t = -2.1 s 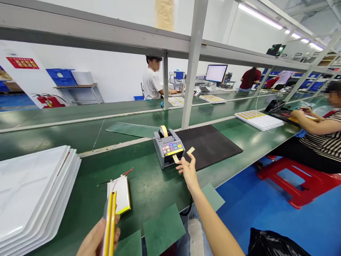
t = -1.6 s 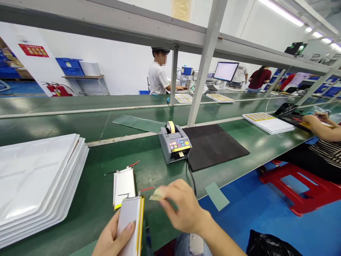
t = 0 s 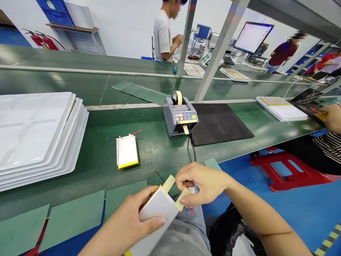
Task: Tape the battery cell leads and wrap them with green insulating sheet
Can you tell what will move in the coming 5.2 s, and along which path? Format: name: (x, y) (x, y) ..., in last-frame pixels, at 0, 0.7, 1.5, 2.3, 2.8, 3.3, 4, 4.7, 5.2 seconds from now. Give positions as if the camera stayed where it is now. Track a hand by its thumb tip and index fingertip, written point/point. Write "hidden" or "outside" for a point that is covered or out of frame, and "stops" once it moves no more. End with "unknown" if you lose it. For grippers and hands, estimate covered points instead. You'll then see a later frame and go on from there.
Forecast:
silver battery cell pack with yellow edges: (155, 220) (154, 218) (155, 199) (157, 202) (154, 195) (155, 200) (159, 199) (218, 212) (227, 191)
strip of beige tape: (168, 184) (168, 182) (163, 181) (165, 195) (161, 177) (161, 190) (164, 192) (210, 185) hidden
strip of beige tape: (182, 198) (180, 191) hidden hidden hidden hidden hidden (225, 189) hidden
left hand: (165, 218)/(167, 193) (161, 214)/(163, 192) (157, 204)/(153, 185) (157, 204)/(155, 192) (157, 197)/(154, 182) (158, 205)/(158, 185) (159, 205)/(161, 188) (220, 199)/(217, 193) (224, 184)/(222, 181)
right hand: (182, 203)/(190, 193) (177, 204)/(176, 185) (170, 185)/(172, 188) (172, 191)/(172, 187) (168, 182)/(166, 178) (160, 189)/(166, 192) (162, 192)/(171, 193) (242, 206)/(221, 197) (228, 180)/(220, 180)

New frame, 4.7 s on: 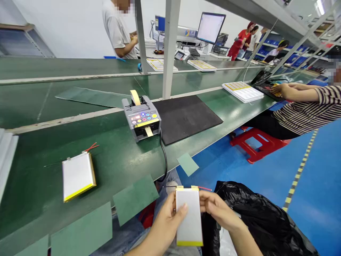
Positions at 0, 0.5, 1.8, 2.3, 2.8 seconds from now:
silver battery cell pack with yellow edges: (189, 217) (204, 185) (205, 180) (181, 203) (114, 237)
green insulating sheet: (188, 164) (188, 164) (189, 161) (182, 174) (135, 219)
left hand: (188, 202)/(188, 194) (199, 179)/(198, 176) (195, 171)/(197, 171) (181, 187)/(179, 175) (135, 237)/(120, 192)
right hand: (210, 203)/(193, 197) (203, 174)/(196, 176) (197, 164)/(203, 176) (208, 170)/(202, 160) (126, 207)/(142, 203)

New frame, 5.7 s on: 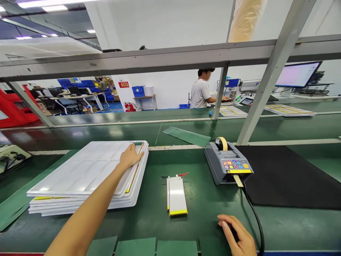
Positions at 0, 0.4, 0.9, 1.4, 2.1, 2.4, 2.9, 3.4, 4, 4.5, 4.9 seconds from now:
silver battery cell pack with yellow edges: (177, 196) (177, 196) (175, 188) (172, 224) outside outside outside outside outside outside outside
strip of beige tape: (238, 181) (238, 181) (222, 202) (255, 161) (212, 208) (209, 209) outside outside outside hidden hidden
strip of beige tape: hidden hidden (245, 174) (244, 175) outside outside (227, 242) (228, 247) (223, 241) (227, 247) outside
left hand: (143, 151)/(138, 144) (184, 185)/(173, 168) (179, 191)/(168, 174) (180, 212)/(177, 209) outside outside outside outside outside outside/(212, 229) outside/(221, 248)

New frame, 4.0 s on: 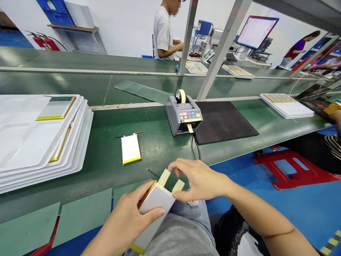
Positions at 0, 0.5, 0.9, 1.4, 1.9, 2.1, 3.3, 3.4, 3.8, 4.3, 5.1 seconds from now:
silver battery cell pack with yellow edges: (153, 215) (161, 195) (163, 198) (162, 197) (155, 197) (153, 196) (157, 201) (159, 205) (168, 203) (200, 224) (187, 206)
strip of beige tape: (178, 187) hidden hidden hidden (173, 178) (171, 175) (172, 190) (174, 195) (184, 192) (201, 195) hidden
strip of beige tape: (164, 178) (166, 181) (166, 187) (167, 188) (157, 180) (155, 179) (162, 196) (164, 203) (169, 193) (190, 195) hidden
left hand: (160, 205)/(163, 190) (164, 199)/(159, 171) (164, 203)/(165, 181) (165, 203)/(165, 187) (160, 194)/(157, 185) (158, 192)/(155, 183) (159, 208)/(159, 192) (161, 211)/(162, 195) (173, 205)/(168, 191) (199, 211)/(196, 200) (187, 194)/(187, 188)
right hand: (176, 196)/(170, 173) (164, 186)/(165, 183) (166, 187)/(168, 185) (169, 184)/(171, 190) (173, 173)/(174, 171) (174, 181)/(171, 180) (172, 195)/(178, 194) (174, 200)/(177, 194) (181, 200)/(181, 191) (201, 199)/(199, 197) (194, 181)/(187, 181)

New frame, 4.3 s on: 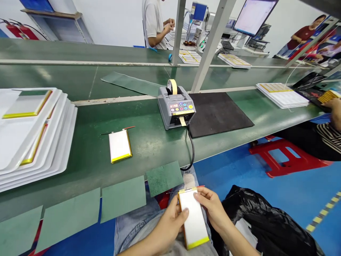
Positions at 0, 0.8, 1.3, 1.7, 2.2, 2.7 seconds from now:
silver battery cell pack with yellow edges: (193, 218) (181, 200) (182, 201) (185, 203) (181, 202) (155, 203)
green insulating sheet: (172, 175) (172, 175) (172, 175) (173, 174) (185, 173) (175, 192)
left hand: (191, 207)/(188, 195) (179, 189)/(180, 184) (180, 189)/(178, 181) (178, 185)/(182, 190) (181, 184)/(182, 178) (165, 208)/(155, 173)
right hand: (194, 194)/(192, 192) (186, 176)/(180, 176) (182, 179)/(180, 176) (182, 180)/(180, 179) (199, 182)/(199, 169) (169, 177)/(178, 180)

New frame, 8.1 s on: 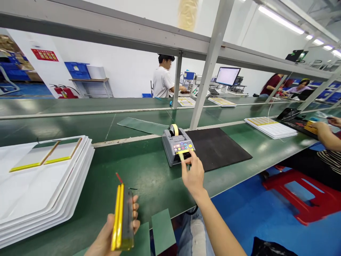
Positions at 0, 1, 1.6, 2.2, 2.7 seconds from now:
silver battery cell pack with yellow edges: (123, 218) outside outside outside outside
strip of beige tape: hidden (160, 191) (171, 188) (186, 237) (175, 219)
strip of beige tape: (182, 157) (175, 221) (168, 220) (168, 222) (159, 213)
left hand: (114, 209)/(132, 198) outside/(176, 239) outside/(169, 235) outside/(166, 251) (158, 246)/(158, 224)
right hand: (184, 162)/(190, 150) (175, 228)/(161, 195) (177, 218)/(170, 193) (181, 247)/(186, 230) (170, 227)/(169, 201)

